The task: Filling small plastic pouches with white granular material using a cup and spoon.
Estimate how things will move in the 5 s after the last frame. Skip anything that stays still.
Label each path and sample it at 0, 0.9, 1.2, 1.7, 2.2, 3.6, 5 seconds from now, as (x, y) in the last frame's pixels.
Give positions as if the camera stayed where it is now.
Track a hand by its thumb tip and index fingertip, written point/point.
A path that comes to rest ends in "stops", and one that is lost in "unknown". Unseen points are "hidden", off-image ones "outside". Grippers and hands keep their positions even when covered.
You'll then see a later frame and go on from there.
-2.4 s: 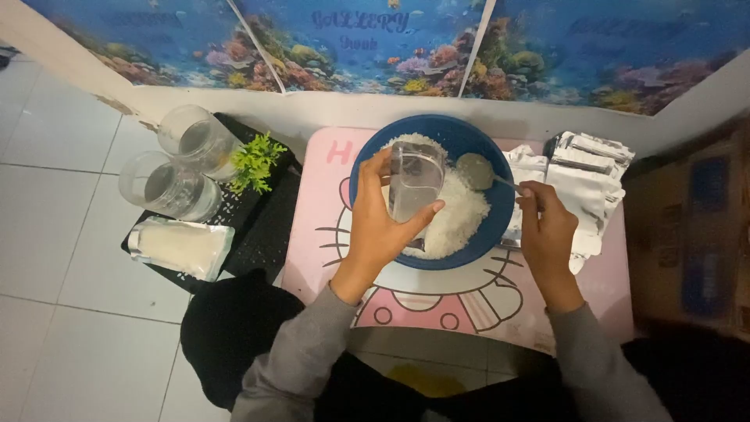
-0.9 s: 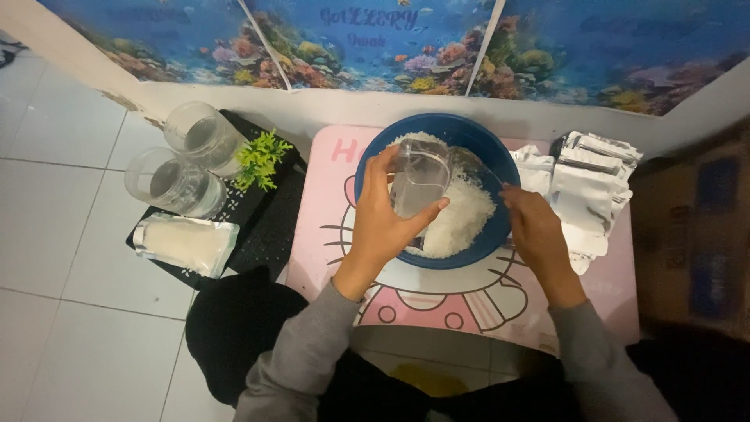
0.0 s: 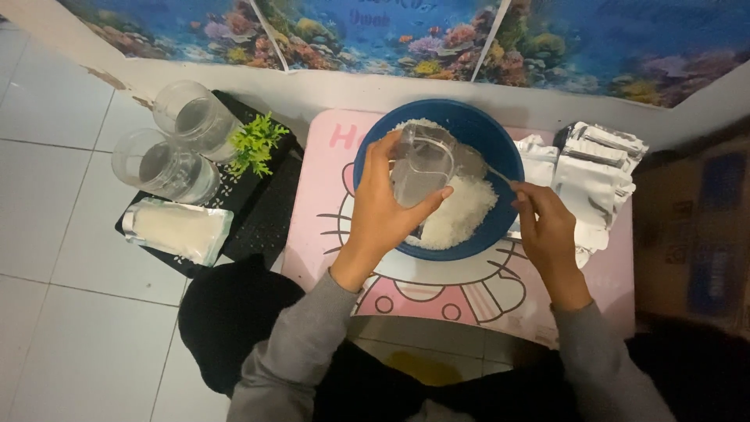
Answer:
large metal spoon: (502, 177) (496, 166) (507, 175) (519, 181) (515, 179) (512, 182) (529, 177)
right hand: (524, 195)/(516, 189) (516, 187)/(509, 182) (533, 187)/(526, 185) (562, 184)/(553, 181) (564, 179)/(548, 180) (527, 195)/(519, 194) (593, 182)/(577, 180)

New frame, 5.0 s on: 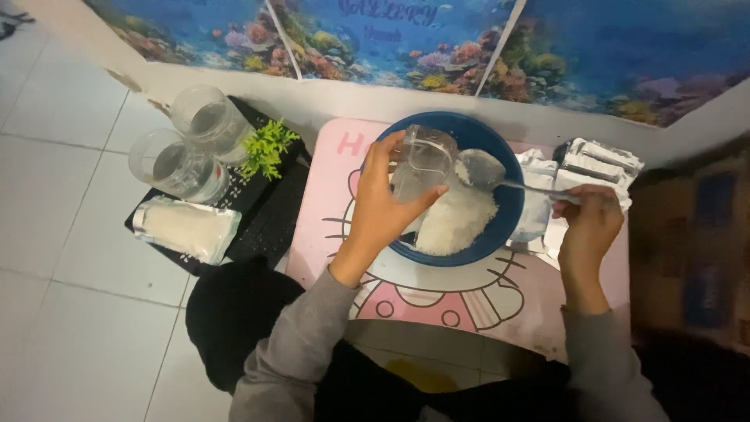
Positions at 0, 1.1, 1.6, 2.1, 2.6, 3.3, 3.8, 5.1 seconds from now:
large metal spoon: (527, 188) (566, 173) (564, 173) (562, 175) (560, 175) (561, 179) (552, 180) (531, 190)
left hand: (444, 187)/(404, 133) (458, 199)/(427, 142) (458, 199)/(426, 144) (455, 197)/(423, 142) (452, 195)/(419, 142) (452, 196)/(422, 142) (453, 198)/(423, 142) (450, 193)/(415, 138)
right hand: (588, 194)/(572, 192) (662, 198)/(646, 200) (655, 197)/(638, 199) (652, 199)/(631, 202) (651, 203)/(634, 203) (647, 212)/(625, 210) (629, 218)/(613, 214) (576, 253)/(561, 244)

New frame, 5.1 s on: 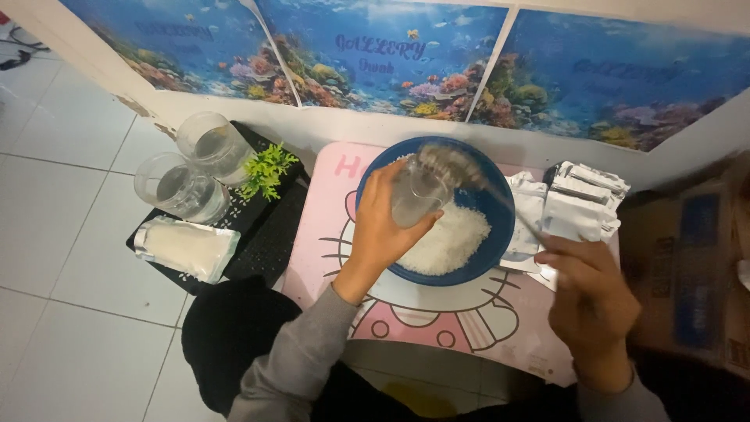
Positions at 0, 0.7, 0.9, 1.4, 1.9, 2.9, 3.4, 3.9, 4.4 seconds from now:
clear plastic pouch: (420, 195) (420, 193) (425, 196) (429, 201) (425, 197) (421, 198) (429, 199) (428, 206) (450, 207)
large metal spoon: (513, 211) (524, 201) (544, 189) (545, 187) (550, 187) (499, 217) stops
left hand: (440, 213)/(407, 161) (440, 212)/(407, 159) (444, 220)/(415, 165) (445, 225)/(422, 169) (444, 222)/(415, 164) (447, 222)/(391, 159) (452, 225)/(399, 163) (454, 229)/(403, 167) (463, 247)/(404, 161)
right hand: (560, 271)/(546, 262) (584, 268)/(567, 265) (615, 239)/(578, 234) (632, 224)/(615, 221) (625, 233)/(611, 226) (461, 238)/(499, 182) (435, 261)/(462, 198) (420, 281)/(428, 241) (440, 248)/(448, 241)

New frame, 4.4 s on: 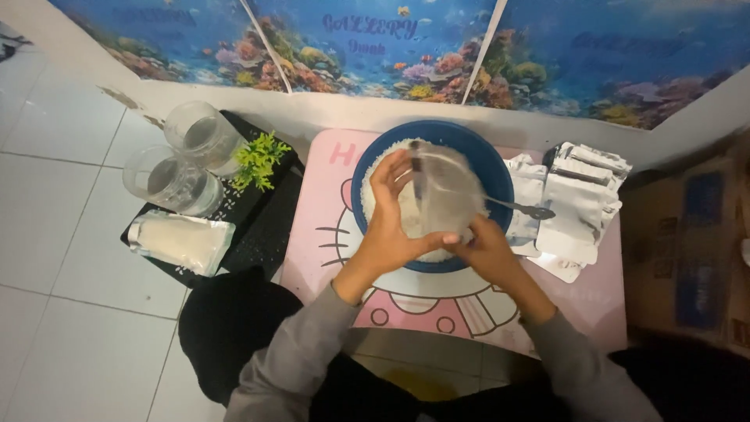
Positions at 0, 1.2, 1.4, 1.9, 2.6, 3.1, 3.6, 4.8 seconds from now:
clear plastic pouch: (445, 196) (472, 180) (468, 182) (469, 171) (417, 188) (415, 189) (439, 215) (431, 202)
left hand: (459, 237)/(396, 149) (446, 246)/(450, 198) (445, 242)/(447, 192) (447, 238)/(442, 187) (456, 215)/(378, 154) (441, 221)/(395, 148) (464, 248)/(455, 179) (440, 232)/(427, 161)
right hand: (437, 238)/(445, 230) (462, 241)/(466, 179) (453, 261)/(455, 194) (452, 239)/(464, 182) (420, 242)/(425, 213) (497, 207)/(511, 182) (487, 224)/(469, 191) (482, 208)/(488, 204)

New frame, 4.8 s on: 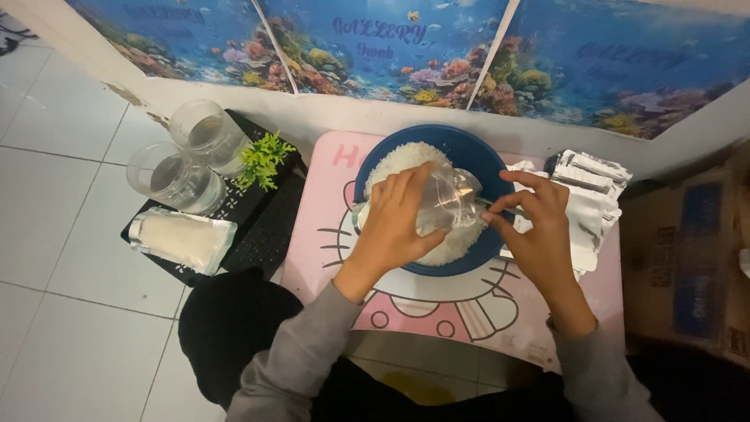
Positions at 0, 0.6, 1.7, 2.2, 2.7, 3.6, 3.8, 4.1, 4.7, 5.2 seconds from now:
clear plastic pouch: (436, 204) (441, 207) (435, 203) (437, 205) (440, 206) (410, 181) (408, 183) (416, 186) stops
large metal spoon: (492, 205) (492, 205) (492, 205) (492, 205) (492, 205) (500, 187) (495, 173) (477, 191) (484, 183) (496, 194)
left hand: (445, 234)/(434, 163) (447, 240)/(445, 170) (444, 228)/(434, 166) (445, 234)/(441, 172) (448, 234)/(442, 171) (431, 207)/(391, 146) (429, 211)/(390, 144) (436, 219)/(399, 151) stops
right hand: (487, 211)/(493, 207) (503, 205)/(468, 198) (486, 214)/(467, 206) (479, 236)/(460, 219) (486, 227)/(462, 206) (525, 198)/(521, 194) (518, 194)/(514, 188) (498, 204)/(495, 199) (503, 192)/(499, 187) (526, 192)/(514, 195)

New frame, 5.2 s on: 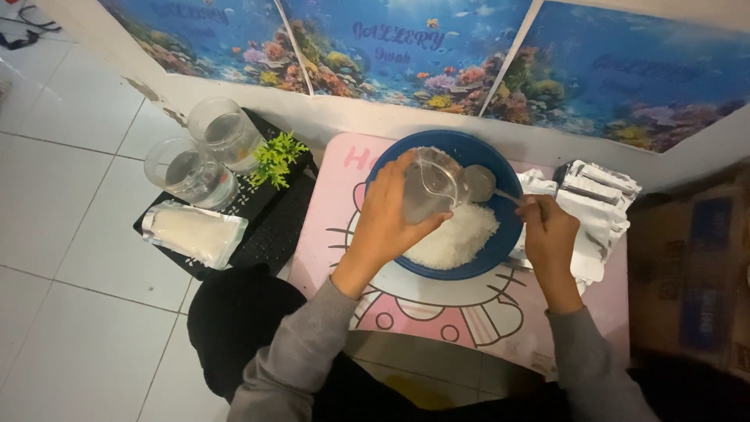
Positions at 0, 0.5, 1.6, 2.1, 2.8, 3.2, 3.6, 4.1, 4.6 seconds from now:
large metal spoon: (509, 197) (520, 200) (558, 193) (557, 195) (553, 194) (549, 192) (566, 190) (563, 191) (571, 181)
right hand: (536, 198)/(523, 201) (554, 206)/(542, 197) (629, 212)/(612, 207) (629, 218)/(612, 212) (626, 217)/(610, 213) (619, 221)/(605, 218) (644, 224)/(623, 219) (631, 228)/(613, 225) (628, 208)/(615, 202)

